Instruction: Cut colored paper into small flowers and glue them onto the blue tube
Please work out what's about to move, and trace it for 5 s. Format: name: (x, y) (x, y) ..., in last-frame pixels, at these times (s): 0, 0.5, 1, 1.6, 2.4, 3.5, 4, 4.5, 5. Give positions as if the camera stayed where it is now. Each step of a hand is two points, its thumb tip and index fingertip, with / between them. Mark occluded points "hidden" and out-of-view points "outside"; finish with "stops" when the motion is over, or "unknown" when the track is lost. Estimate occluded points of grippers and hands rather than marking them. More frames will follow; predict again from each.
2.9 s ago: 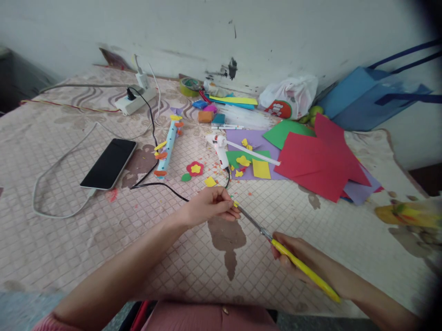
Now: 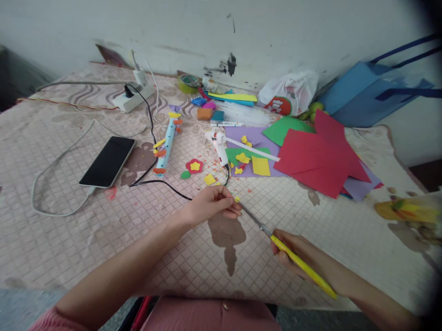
scissors with yellow and red handles: (276, 240) (275, 240) (275, 240) (275, 239) (275, 238) (292, 233) (279, 242) (276, 240) (298, 205)
right hand: (272, 250)/(279, 256) (272, 252)/(281, 258) (271, 249)/(278, 255) (273, 254)/(279, 256) (273, 253)/(278, 254) (286, 238)/(292, 247) (274, 254)/(279, 258) (272, 249)/(279, 257) (295, 210)/(300, 201)

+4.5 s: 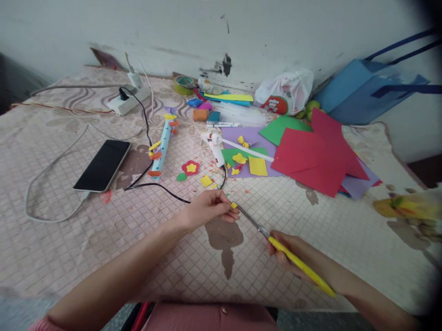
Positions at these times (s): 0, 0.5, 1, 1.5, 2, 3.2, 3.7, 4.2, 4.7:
scissors with yellow and red handles: (274, 242) (296, 205) (296, 201) stops
tiny yellow paper cutout: (233, 205) (236, 207) (238, 210) (235, 205) (232, 203) (232, 192) stops
left hand: (238, 207)/(230, 207) (239, 210)/(230, 211) (242, 210)/(232, 212) (239, 206)/(231, 209) (238, 204)/(230, 208) (233, 221)/(232, 225) (223, 201)/(225, 207) (219, 196)/(221, 195) (219, 195)/(220, 194)
right hand: (270, 251)/(277, 259) (293, 210)/(297, 201) (299, 208)/(301, 195) (244, 207)/(237, 203) (235, 204)/(236, 208) (237, 192)/(233, 195) (253, 172)/(246, 171) (255, 173)/(249, 168) (245, 165)/(237, 167)

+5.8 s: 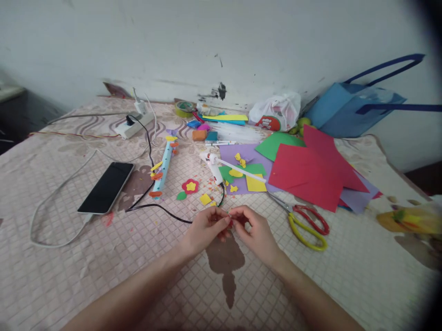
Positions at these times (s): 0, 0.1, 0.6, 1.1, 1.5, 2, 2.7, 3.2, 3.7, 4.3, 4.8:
thin red paper scrap: (231, 220) (230, 223) (231, 220) (230, 216) (232, 215) (234, 222) (233, 222) (238, 215) (238, 213) (230, 212) (232, 218)
left hand: (233, 217)/(229, 221) (233, 218)/(229, 220) (230, 220)/(230, 215) (227, 213)/(224, 215) (225, 208)/(225, 217) (235, 220)/(231, 225) (233, 216)/(231, 228) (229, 214)/(227, 215) (223, 207)/(219, 212) (224, 208)/(223, 215) (229, 211)/(227, 213)
right hand: (236, 222)/(230, 216) (236, 220)/(231, 216) (238, 216)/(236, 212) (239, 217)/(236, 213) (242, 216)/(238, 212) (238, 218)/(235, 214) (242, 214)/(239, 212) (250, 209)/(249, 208) (251, 209)/(249, 208) (240, 217)/(235, 208) (238, 220)/(237, 222)

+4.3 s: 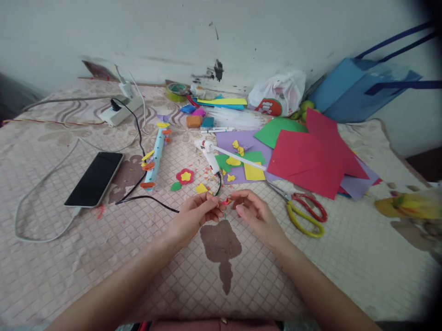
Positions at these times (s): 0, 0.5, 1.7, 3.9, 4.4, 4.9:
scissors with yellow and red handles: (294, 204) (294, 204) (294, 204) (283, 247) (276, 249) (272, 245)
thin red paper scrap: (226, 202) (228, 209) (237, 200) (219, 226) (220, 230) (219, 231)
left hand: (220, 199)/(219, 206) (225, 202)/(223, 203) (227, 211)/(228, 207) (225, 208)/(232, 205) (229, 213)/(233, 214) (230, 215)/(229, 219)
right hand: (236, 207)/(231, 198) (234, 210)/(234, 212) (249, 194)/(251, 200) (280, 259)/(282, 259) (270, 256)/(273, 261) (270, 258)/(271, 258)

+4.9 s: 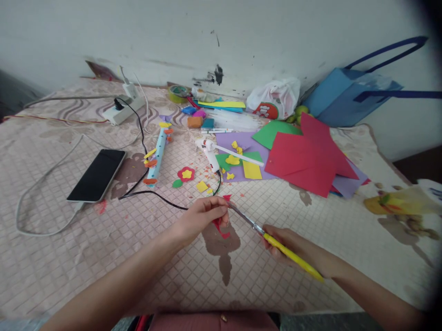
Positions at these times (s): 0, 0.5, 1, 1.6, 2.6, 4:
scissors with yellow and red handles: (269, 238) (285, 221) (292, 210) (293, 208) (290, 201) (238, 198)
thin red paper scrap: (220, 225) (208, 218) (239, 190) (245, 187) stops
small red paper piece: hidden hidden hidden hidden (227, 197) (231, 212)
left hand: (230, 208)/(229, 213) (217, 203)/(220, 203) (241, 171)/(245, 172) (205, 195)/(207, 194) (230, 197)/(227, 202) (230, 206)/(228, 214)
right hand: (267, 250)/(268, 251) (281, 231)/(285, 227) (289, 216)/(295, 212) (290, 212)/(295, 210) (283, 208)/(288, 206) (234, 212)/(236, 206)

